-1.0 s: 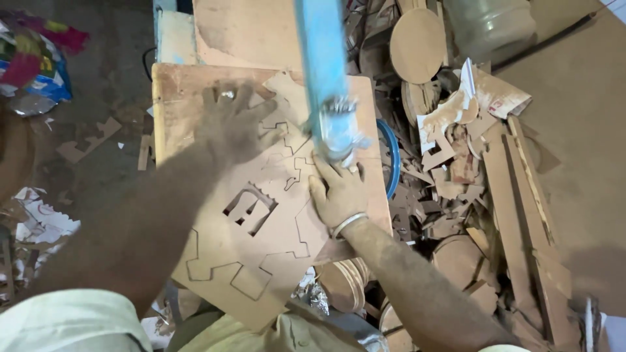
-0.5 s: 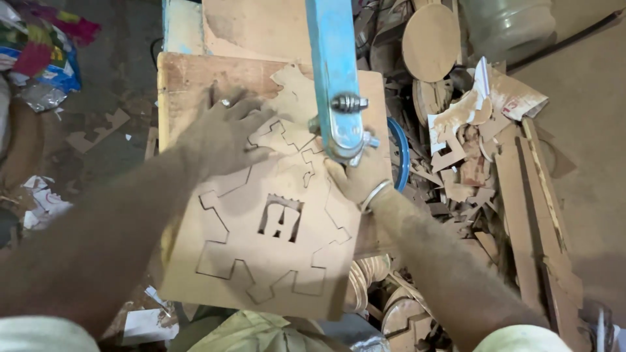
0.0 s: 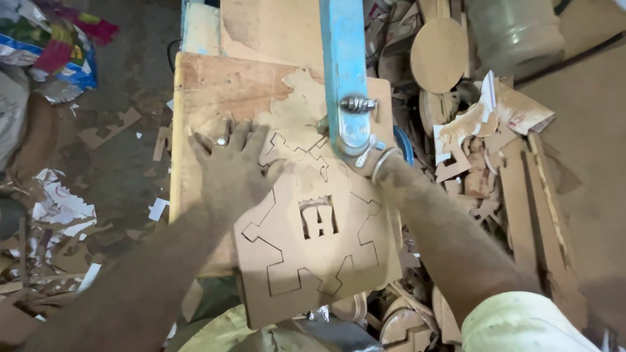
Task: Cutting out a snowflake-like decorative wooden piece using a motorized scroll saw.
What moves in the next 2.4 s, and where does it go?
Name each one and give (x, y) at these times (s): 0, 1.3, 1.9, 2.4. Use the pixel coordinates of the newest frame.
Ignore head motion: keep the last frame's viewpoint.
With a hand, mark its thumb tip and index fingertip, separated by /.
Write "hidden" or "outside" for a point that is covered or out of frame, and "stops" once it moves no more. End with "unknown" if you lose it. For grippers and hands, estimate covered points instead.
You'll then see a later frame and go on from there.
wooden board with snowflake cut pattern: (315, 221) (315, 201) (317, 199) (319, 196)
left hand: (282, 165)/(261, 125) (263, 160)/(256, 130) (260, 158)/(253, 132) (262, 152)/(256, 130)
right hand: (318, 149)/(318, 126) (306, 168)/(307, 153) (311, 166)/(314, 157) (314, 162)/(310, 140)

